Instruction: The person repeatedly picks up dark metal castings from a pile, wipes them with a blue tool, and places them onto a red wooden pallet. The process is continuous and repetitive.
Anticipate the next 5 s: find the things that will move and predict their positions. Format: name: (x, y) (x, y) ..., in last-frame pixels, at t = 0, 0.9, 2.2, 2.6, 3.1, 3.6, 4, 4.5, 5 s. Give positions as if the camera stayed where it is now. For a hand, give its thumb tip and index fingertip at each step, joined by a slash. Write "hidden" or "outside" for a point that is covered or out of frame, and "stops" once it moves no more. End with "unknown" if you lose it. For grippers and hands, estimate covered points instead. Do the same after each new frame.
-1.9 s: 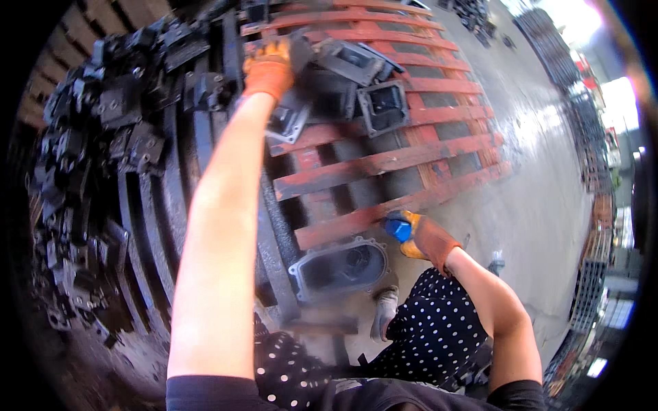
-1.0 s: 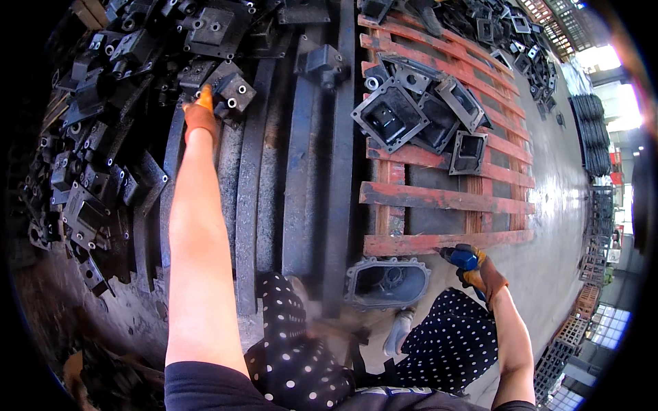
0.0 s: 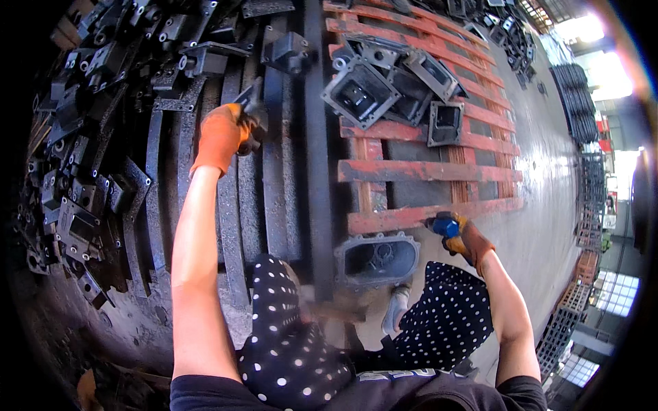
blue power tool: (444, 226) (437, 226) (420, 236) (429, 235) (422, 233) (415, 232) (404, 235) (392, 230) (397, 290)
dark square flanged metal casting: (250, 118) (397, 259) (385, 273) stops
left hand: (248, 122)/(240, 118) (369, 263)/(368, 261) (325, 316)/(336, 295) (372, 325)/(388, 305) (322, 289)/(318, 260) (334, 298)/(336, 276) (341, 291)/(337, 269) (375, 309)/(380, 288) (371, 298)/(362, 280)
right hand: (446, 242)/(439, 220) (439, 234)/(441, 227) (432, 247)/(425, 236) (443, 246)/(438, 235) (439, 245)/(436, 232) (428, 242)/(429, 227) (420, 252)/(415, 233) (414, 246)/(403, 228) (406, 299)/(389, 283)

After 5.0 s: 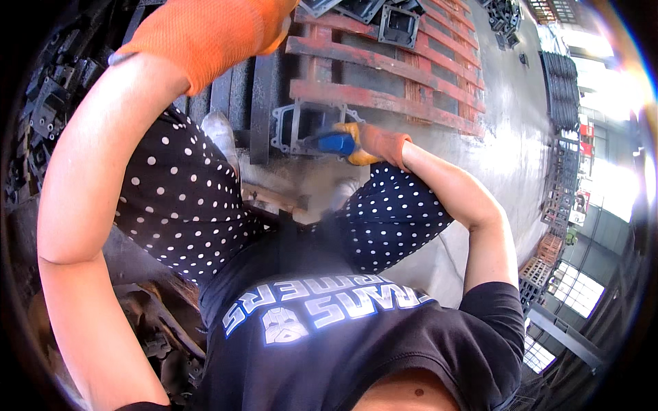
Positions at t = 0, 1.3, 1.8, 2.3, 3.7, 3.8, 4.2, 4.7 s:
blue power tool: (333, 143) (322, 147) (339, 150) (328, 151) (372, 115) (371, 112) (363, 110) (363, 107)
left hand: (270, 22)/(263, 6) (287, 21)/(284, 9) (288, 33)/(283, 14) (308, 25)/(304, 8) (298, 23)/(306, 9) (296, 24)/(302, 11) (266, 79)/(265, 64) (281, 148)/(289, 128)
right hand: (343, 155)/(324, 134) (338, 157)/(311, 140) (350, 160)/(329, 143) (350, 165)/(330, 146) (379, 132)/(377, 119) (377, 128)/(376, 116) (397, 143)/(385, 133) (383, 133)/(383, 129)

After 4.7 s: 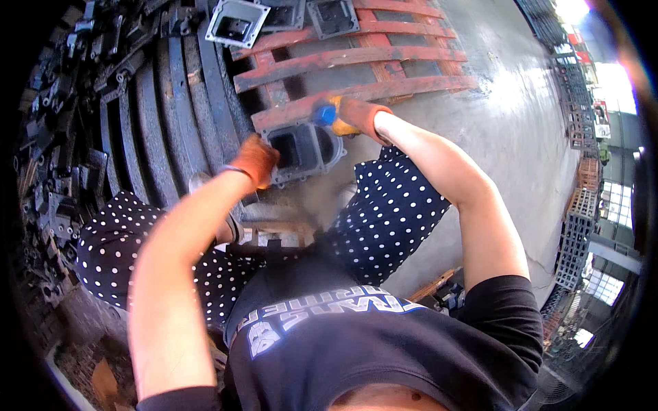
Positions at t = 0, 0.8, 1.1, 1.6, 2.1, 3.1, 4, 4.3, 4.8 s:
blue power tool: (325, 113) (347, 100) (352, 100) (359, 107) (361, 105) (377, 106) (370, 106) (363, 103) (359, 108)
dark square flanged metal casting: (294, 150) (296, 148) (299, 138) outside outside outside outside hidden hidden
dark square flanged metal casting: hidden hidden hidden hidden (139, 45) (137, 44) (175, 105) (234, 102) (296, 147)
left hand: (264, 181)/(267, 160) (292, 177)/(292, 171) (293, 152)/(289, 145) outside outside (141, 62)/(133, 59) (153, 95)/(169, 103) (239, 114)/(234, 107) (287, 172)/(282, 171)
right hand: (355, 130)/(353, 126) (351, 108)/(355, 104) (369, 124)/(369, 116) (361, 117)/(365, 113) (365, 114)/(359, 101) (381, 106)/(373, 97) (372, 119)/(363, 106) (366, 117)/(362, 106) (373, 121)/(375, 114)

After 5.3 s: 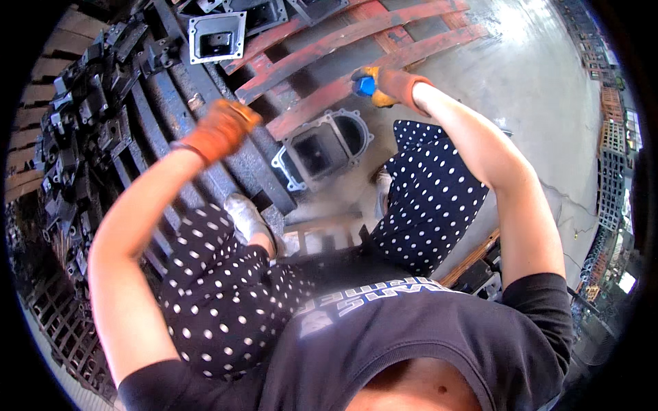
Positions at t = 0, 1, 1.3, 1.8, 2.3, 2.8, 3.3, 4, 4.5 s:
blue power tool: (365, 85) (326, 102) (308, 97) (309, 88) (358, 86) (341, 101) (337, 102) (338, 91) (344, 98)
dark square flanged metal casting: (317, 153) (306, 148) (304, 150) (307, 140) (321, 145) stops
left hand: (241, 131)/(249, 121) (331, 176)/(312, 147) (313, 176)/(301, 159) (318, 164)/(309, 150) (181, 126)/(171, 113) (123, 171)/(112, 160) (121, 211)/(105, 195) (133, 173)/(121, 162) (140, 184)/(127, 167)
right hand: (377, 94)/(374, 84) (345, 109)/(351, 105) (332, 112)/(332, 104) (328, 106)/(328, 96) (364, 103)/(362, 95) (354, 110)/(344, 97) (367, 104)/(360, 98) (347, 98)/(339, 94) (372, 111)/(367, 94)

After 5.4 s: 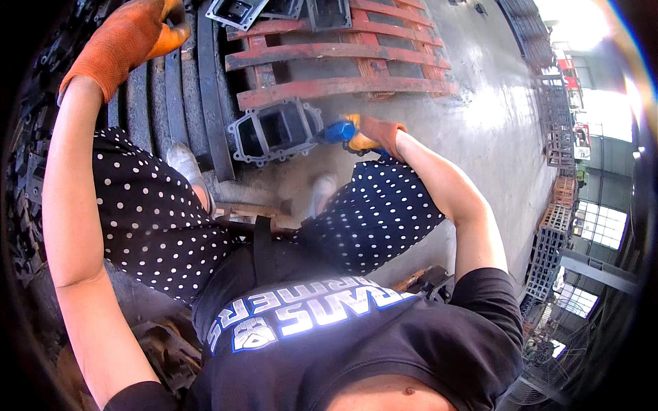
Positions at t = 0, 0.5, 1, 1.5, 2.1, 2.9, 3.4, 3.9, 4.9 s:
blue power tool: (339, 132) (334, 142) (314, 143) (300, 148) (299, 149) (288, 111) (278, 102) (302, 85) (333, 81)
left hand: (165, 28)/(164, 9) (159, 45)/(166, 17) (185, 50)/(175, 29) (179, 50)/(169, 38) (174, 49)/(168, 32) (170, 44)/(156, 26) (132, 59)/(133, 29) (158, 50)/(152, 40) (261, 149)/(267, 143)
right hand: (356, 144)/(351, 133) (341, 153)/(335, 139) (328, 153)/(306, 139) (314, 156)/(297, 140) (316, 154)/(297, 144) (295, 104)/(294, 102) (301, 115)/(294, 101) (309, 98)/(303, 83) (334, 87)/(342, 84)

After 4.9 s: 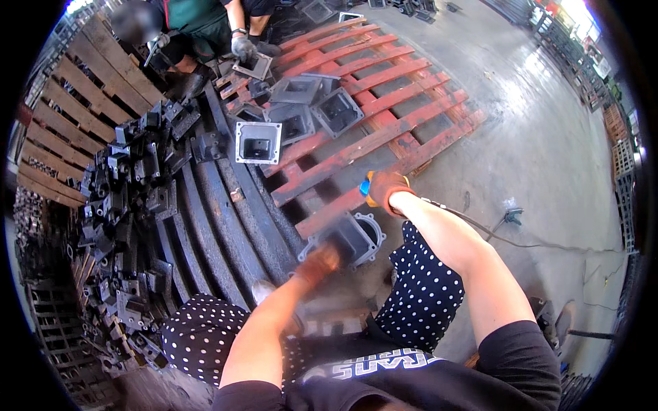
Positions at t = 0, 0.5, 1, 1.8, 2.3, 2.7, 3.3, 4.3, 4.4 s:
blue power tool: (366, 188) (364, 185) (367, 186) (379, 199) (372, 193) (386, 172) (409, 165) stops
dark square flanged metal casting: (344, 240) (350, 243) (326, 232) (247, 99) (252, 101) stops
dark square flanged metal casting: hidden hidden hidden hidden (131, 310) (131, 310) (132, 302) (165, 327) (165, 327)
left hand: (332, 263)/(335, 255) (339, 260)/(335, 262) (320, 229)/(316, 220) (252, 109)/(253, 104) (255, 245)/(261, 237) (226, 303)/(208, 294) (143, 316)/(122, 311) (201, 322)/(199, 321) (191, 328)/(189, 328)
right hand: (368, 194)/(375, 186) (370, 190)/(373, 183) (371, 190)/(378, 185) (389, 211)/(388, 190) (379, 196)/(380, 185) (401, 171)/(400, 165) (414, 171)/(419, 164) (413, 165)/(413, 165) (413, 166)/(413, 166)

